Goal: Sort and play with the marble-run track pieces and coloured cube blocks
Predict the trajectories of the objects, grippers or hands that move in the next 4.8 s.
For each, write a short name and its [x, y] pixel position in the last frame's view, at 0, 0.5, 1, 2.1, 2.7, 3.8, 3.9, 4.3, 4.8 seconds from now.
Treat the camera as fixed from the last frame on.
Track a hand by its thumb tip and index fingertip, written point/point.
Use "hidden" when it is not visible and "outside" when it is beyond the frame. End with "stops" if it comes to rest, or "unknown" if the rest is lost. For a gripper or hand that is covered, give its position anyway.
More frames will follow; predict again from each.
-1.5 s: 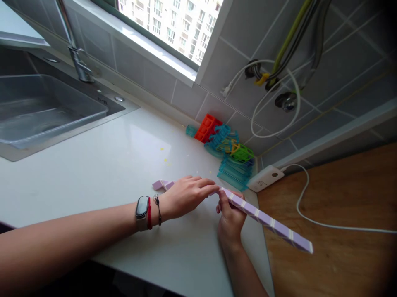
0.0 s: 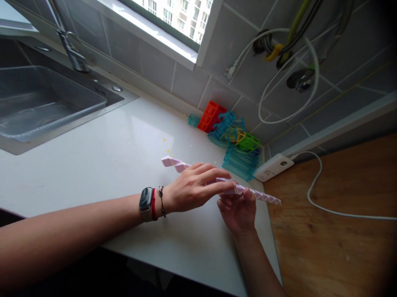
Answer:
purple and white snake twist puzzle: [226, 183] [225, 187] [227, 189] [223, 184] [226, 182] [228, 181] [230, 183] [232, 186] [237, 188]
left hand: [220, 188]/[235, 185] [224, 195]/[222, 181] [224, 197]/[223, 186] [202, 166]/[213, 158] [202, 163]/[214, 159] [213, 179]/[214, 173] [212, 180]/[214, 174] [212, 183]/[217, 175] [221, 180]/[213, 182]
right hand: [246, 186]/[232, 188] [243, 189]/[229, 189] [245, 189]/[230, 187] [231, 185]/[231, 195] [232, 180]/[233, 191] [224, 183]/[224, 177] [220, 184]/[223, 176] [220, 184]/[222, 178] [223, 185]/[225, 177]

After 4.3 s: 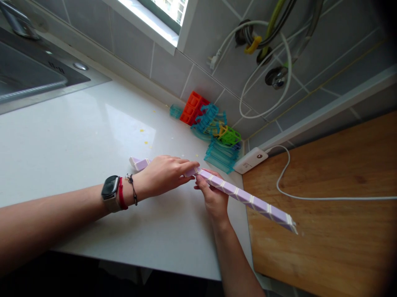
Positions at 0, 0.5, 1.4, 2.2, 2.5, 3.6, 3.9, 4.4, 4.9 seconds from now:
purple and white snake twist puzzle: [211, 178] [215, 180] [213, 176] [211, 180] [211, 180] [217, 184] [217, 186] [223, 197] [224, 200]
left hand: [191, 176]/[197, 168] [200, 173]/[192, 175] [198, 185]/[197, 176] [198, 191]/[194, 180] [198, 194]/[195, 182] [195, 176]/[192, 169] [198, 180]/[200, 167] [196, 175]/[192, 175] [196, 177]/[194, 175]
right hand: [199, 177]/[202, 171] [202, 178]/[205, 170] [217, 177]/[208, 173] [207, 179]/[204, 178] [208, 179]/[206, 179] [198, 177]/[203, 172] [200, 179]/[204, 169] [200, 181]/[203, 171] [202, 182]/[204, 174]

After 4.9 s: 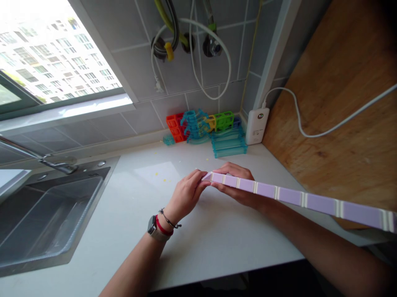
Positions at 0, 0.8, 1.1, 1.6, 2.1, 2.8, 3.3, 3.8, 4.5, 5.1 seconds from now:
purple and white snake twist puzzle: [246, 185] [237, 171] [235, 171] [234, 170] [239, 174] [247, 189] [252, 179] [252, 190] [252, 171] [250, 170]
left hand: [210, 182]/[210, 181] [212, 185]/[212, 178] [211, 185]/[212, 179] [214, 188]/[212, 180] [213, 186]/[209, 181] [203, 184]/[204, 183] [206, 177]/[205, 171] [210, 180]/[211, 173] stops
right hand: [214, 185]/[212, 177] [217, 179]/[220, 185] [217, 180]/[219, 184] [214, 182]/[212, 180] [211, 187]/[215, 182] [209, 188]/[212, 186] [214, 177]/[215, 170] [213, 184]/[211, 173] [216, 177]/[214, 174] [215, 180]/[215, 176]

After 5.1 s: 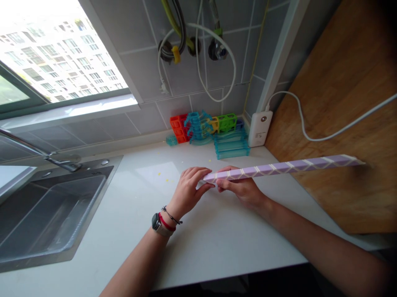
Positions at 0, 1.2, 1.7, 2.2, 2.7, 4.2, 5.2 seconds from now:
purple and white snake twist puzzle: [253, 172] [263, 178] [262, 192] [260, 198] [266, 185] [267, 187] [268, 191]
left hand: [213, 185]/[213, 173] [214, 184]/[213, 177] [210, 180]/[210, 173] [210, 179]/[212, 174] [211, 182]/[214, 175] [209, 183]/[207, 182] [212, 180]/[210, 176]
right hand: [218, 181]/[218, 177] [217, 180]/[219, 177] [215, 183]/[215, 173] [214, 186]/[210, 173] [215, 184]/[213, 177] [212, 192]/[211, 186] [216, 180]/[217, 173]

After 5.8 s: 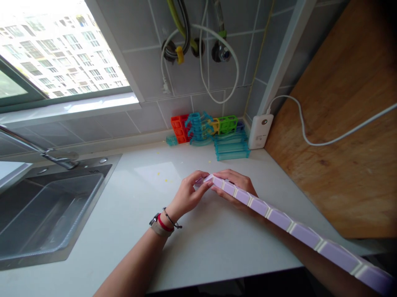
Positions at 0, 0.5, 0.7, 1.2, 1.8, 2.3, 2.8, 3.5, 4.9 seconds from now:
purple and white snake twist puzzle: [267, 210] [267, 217] [271, 217] [273, 213] [273, 213] [272, 209] [274, 207] [272, 207] [274, 219]
left hand: [212, 182]/[211, 181] [213, 183]/[215, 181] [213, 184]/[215, 181] [210, 186]/[215, 177] [208, 184]/[216, 176] [208, 184]/[214, 176] [207, 184]/[208, 181] [208, 180]/[207, 173] [209, 184]/[211, 179]
right hand: [214, 190]/[211, 176] [215, 189]/[212, 177] [216, 188]/[213, 178] [215, 190]/[213, 180] [215, 191]/[212, 180] [213, 196]/[212, 183] [214, 193]/[212, 185] [217, 183]/[217, 175] [216, 189]/[212, 178]

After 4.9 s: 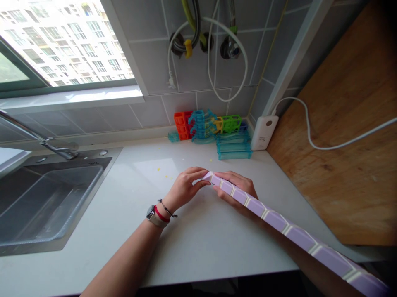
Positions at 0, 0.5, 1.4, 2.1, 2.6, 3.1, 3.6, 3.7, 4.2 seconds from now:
purple and white snake twist puzzle: [274, 220] [278, 214] [274, 213] [271, 220] [268, 221] [266, 218] [275, 221] [278, 224] [284, 221]
left hand: [210, 182]/[212, 178] [206, 181]/[212, 175] [207, 181]/[212, 169] [201, 174]/[206, 165] [204, 176]/[211, 182] [207, 174]/[209, 179] [211, 177]/[215, 186] [212, 179]/[217, 188] [213, 179]/[219, 198]
right hand: [217, 188]/[214, 176] [216, 189]/[213, 179] [214, 193]/[213, 178] [215, 193]/[209, 178] [215, 196]/[208, 184] [211, 200]/[208, 179] [209, 199]/[213, 185] [210, 198]/[214, 188] [212, 196]/[220, 194]

